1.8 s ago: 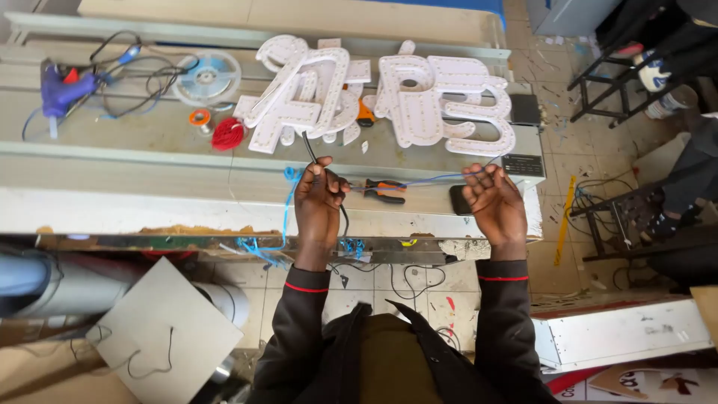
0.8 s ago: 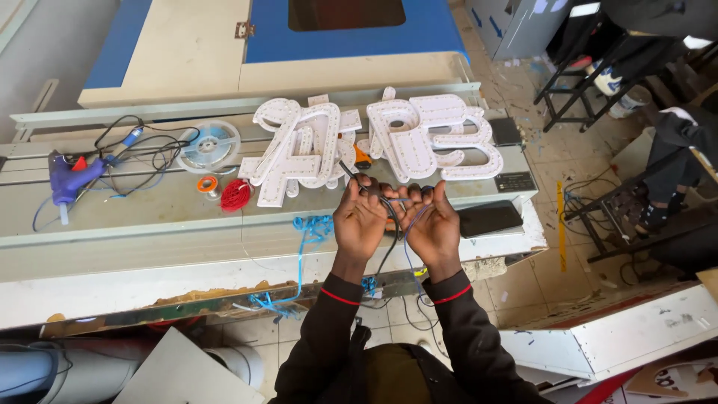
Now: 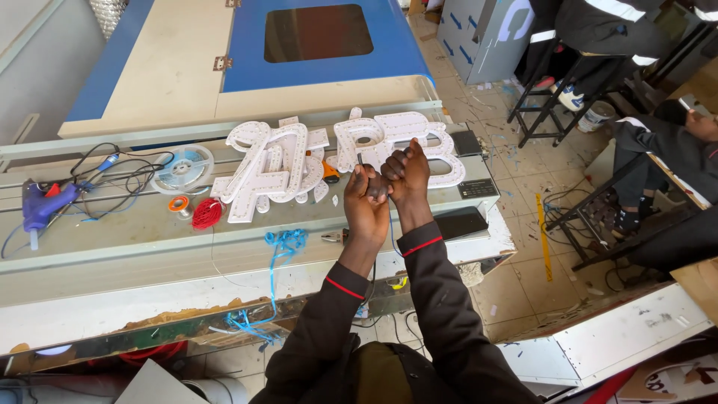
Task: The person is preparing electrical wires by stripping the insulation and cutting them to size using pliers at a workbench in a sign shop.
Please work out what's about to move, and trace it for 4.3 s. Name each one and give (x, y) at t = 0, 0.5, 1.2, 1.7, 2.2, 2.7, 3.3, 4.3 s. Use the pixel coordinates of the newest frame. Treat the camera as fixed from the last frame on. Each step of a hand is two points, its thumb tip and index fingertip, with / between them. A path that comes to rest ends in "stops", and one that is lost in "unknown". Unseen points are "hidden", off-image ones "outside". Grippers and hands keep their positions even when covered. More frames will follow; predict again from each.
black cable with blue and white inner wires: (387, 196) (387, 197) (357, 199) (340, 179) (307, 192) (309, 184) (310, 205) (384, 192)
left hand: (356, 168)/(371, 177) (353, 176)/(371, 185) (320, 153)/(334, 160) (307, 108)/(320, 110) (283, 142)/(264, 138) (270, 135)/(274, 133) (278, 184)/(295, 174) (367, 177)/(371, 204)
right hand: (412, 139)/(410, 156) (417, 136)/(413, 152) (497, 244)/(487, 220) (349, 165)/(357, 174) (299, 176)/(293, 188) (320, 197)/(312, 208) (341, 199)/(334, 205) (389, 140)/(382, 142)

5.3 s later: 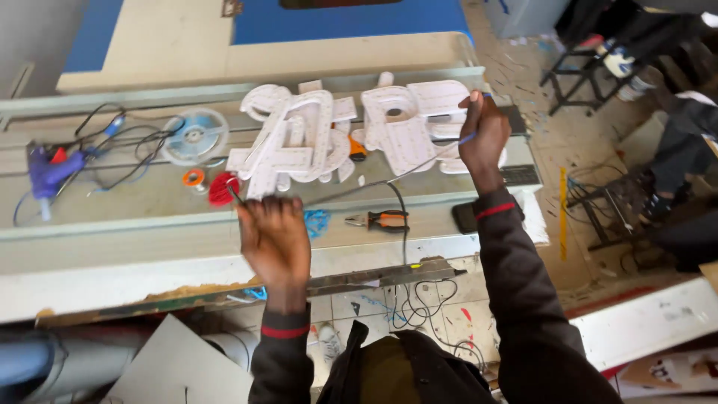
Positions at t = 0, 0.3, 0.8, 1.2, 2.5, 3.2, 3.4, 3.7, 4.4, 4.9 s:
black cable with blue and white inner wires: (387, 182) (430, 193) (405, 230) (350, 225) (278, 238) (253, 220) (248, 237) (228, 248) (244, 247) (363, 264)
left hand: (243, 211)/(262, 213) (354, 220)/(366, 204) (403, 248)/(398, 228) (328, 200)/(351, 216) (294, 243)/(310, 235) (220, 179)/(219, 187) (203, 190)/(202, 191) (155, 187)/(174, 188) (87, 121)/(111, 123) (350, 273)/(368, 250)
right hand: (476, 93)/(464, 108) (423, 120)/(409, 135) (466, 150)/(468, 158) (527, 221)/(503, 203) (335, 277)/(335, 272) (261, 234)/(249, 242) (248, 248)/(250, 243) (243, 268)/(244, 273) (372, 314)/(366, 322) (392, 211)/(371, 209)

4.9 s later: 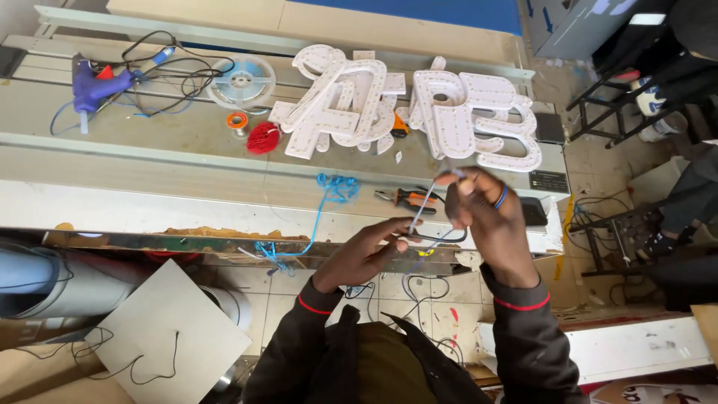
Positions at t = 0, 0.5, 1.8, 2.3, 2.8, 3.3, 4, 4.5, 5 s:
black cable with blue and white inner wires: (417, 232) (342, 225) (334, 189) (327, 189) (323, 191) (285, 199) (368, 236) (343, 200) (357, 205)
left hand: (399, 241)/(420, 222) (347, 194)/(356, 197) (313, 163)/(323, 150) (304, 146)/(310, 149) (295, 136)/(298, 133) (180, 71)/(197, 90) (359, 247)/(374, 216) (321, 196)/(316, 216) (326, 173)/(334, 169)
right hand: (464, 185)/(439, 181) (503, 188)/(487, 172) (363, 198)/(358, 193) (328, 202)/(334, 210) (328, 205)/(332, 215) (378, 274)/(364, 284) (458, 172)/(432, 167) (468, 222)/(465, 199) (463, 281)/(438, 250)

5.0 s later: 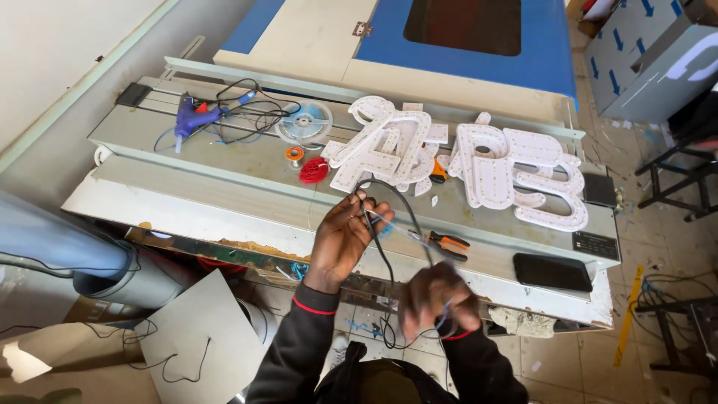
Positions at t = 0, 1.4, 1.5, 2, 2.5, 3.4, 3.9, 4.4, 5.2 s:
black cable with blue and white inner wires: (379, 230) (323, 236) (372, 241) (370, 273) (352, 240) (369, 242) (319, 228) (279, 244) (368, 271)
left hand: (356, 199)/(364, 197) (243, 149)/(253, 155) (293, 183)/(300, 189) (359, 273)/(371, 263) (299, 226)/(306, 227) (348, 220)/(354, 219) (284, 192)/(291, 190) (169, 158)/(183, 154) (346, 270)/(356, 260)
right hand: (472, 316)/(448, 280) (382, 284)/(371, 293) (378, 264)/(361, 273) (454, 217)/(432, 214) (469, 251)/(467, 231) (385, 230)/(382, 206) (321, 240)/(324, 237) (366, 321)/(363, 333) (448, 230)/(429, 220)

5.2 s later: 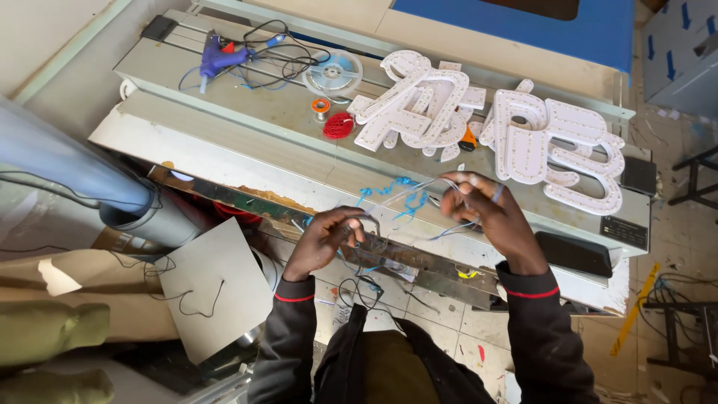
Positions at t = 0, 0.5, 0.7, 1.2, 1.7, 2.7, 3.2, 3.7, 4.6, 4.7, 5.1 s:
black cable with blue and white inner wires: (377, 222) (363, 235) (395, 246) (316, 266) (341, 290) (436, 283) (396, 242) (354, 216) (313, 228) (339, 242) (441, 294)
tangled light blue string: (402, 193) (424, 207) (425, 220) (387, 208) (362, 241) (425, 312) (386, 311) (375, 316) (352, 327) (345, 348) (417, 370)
left hand: (355, 220)/(366, 211) (259, 210)/(269, 219) (237, 199)/(251, 209) (307, 251)/(318, 247) (335, 274)/(346, 278) (419, 239)/(428, 242) (371, 191)/(387, 193) (344, 169)/(341, 163) (199, 122)/(218, 126) (231, 117)/(250, 124) (423, 258)/(444, 296)
right hand: (464, 188)/(446, 178) (579, 292)/(567, 281) (631, 283)/(633, 274) (424, 236)/(424, 215) (409, 304)/(413, 294) (455, 380)/(438, 368) (405, 250)/(405, 239) (363, 242)/(362, 233) (422, 355)/(414, 357) (444, 342)/(431, 347) (478, 262)/(459, 257)

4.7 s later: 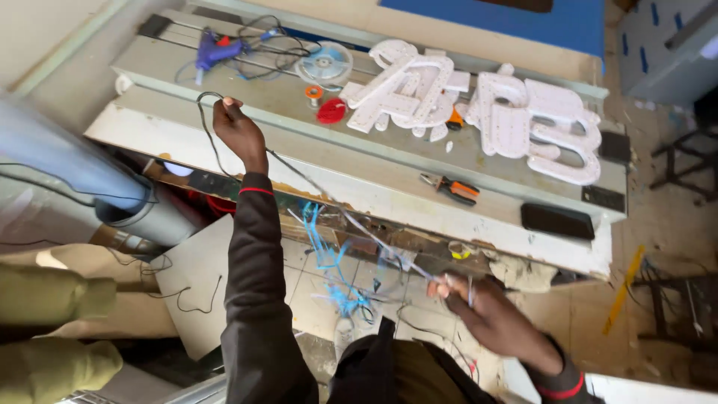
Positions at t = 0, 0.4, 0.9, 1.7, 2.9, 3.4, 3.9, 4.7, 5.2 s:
black cable with blue and white inner wires: (337, 209) (435, 248) (384, 214) (400, 240) (349, 220) (310, 238) (418, 253) (448, 231) (459, 226)
tangled light blue string: (348, 297) (415, 306) (393, 290) (380, 295) (376, 291) (335, 285) (367, 328) (336, 269) (336, 269)
left hand: (228, 97)/(245, 105) (417, 217)/(438, 254) (354, 187)/(361, 194) (394, 226)/(403, 222) (324, 176)/(330, 177) (193, 165)/(207, 163) (384, 218)/(415, 239) (334, 196)/(317, 212) (278, 196)/(274, 212)
right hand: (440, 288)/(428, 298) (468, 211)/(449, 209) (560, 247)/(547, 239) (463, 274)/(458, 254) (354, 230)/(356, 222) (383, 309)/(381, 312) (449, 229)/(433, 235) (585, 294)/(567, 282) (673, 228)/(679, 229)

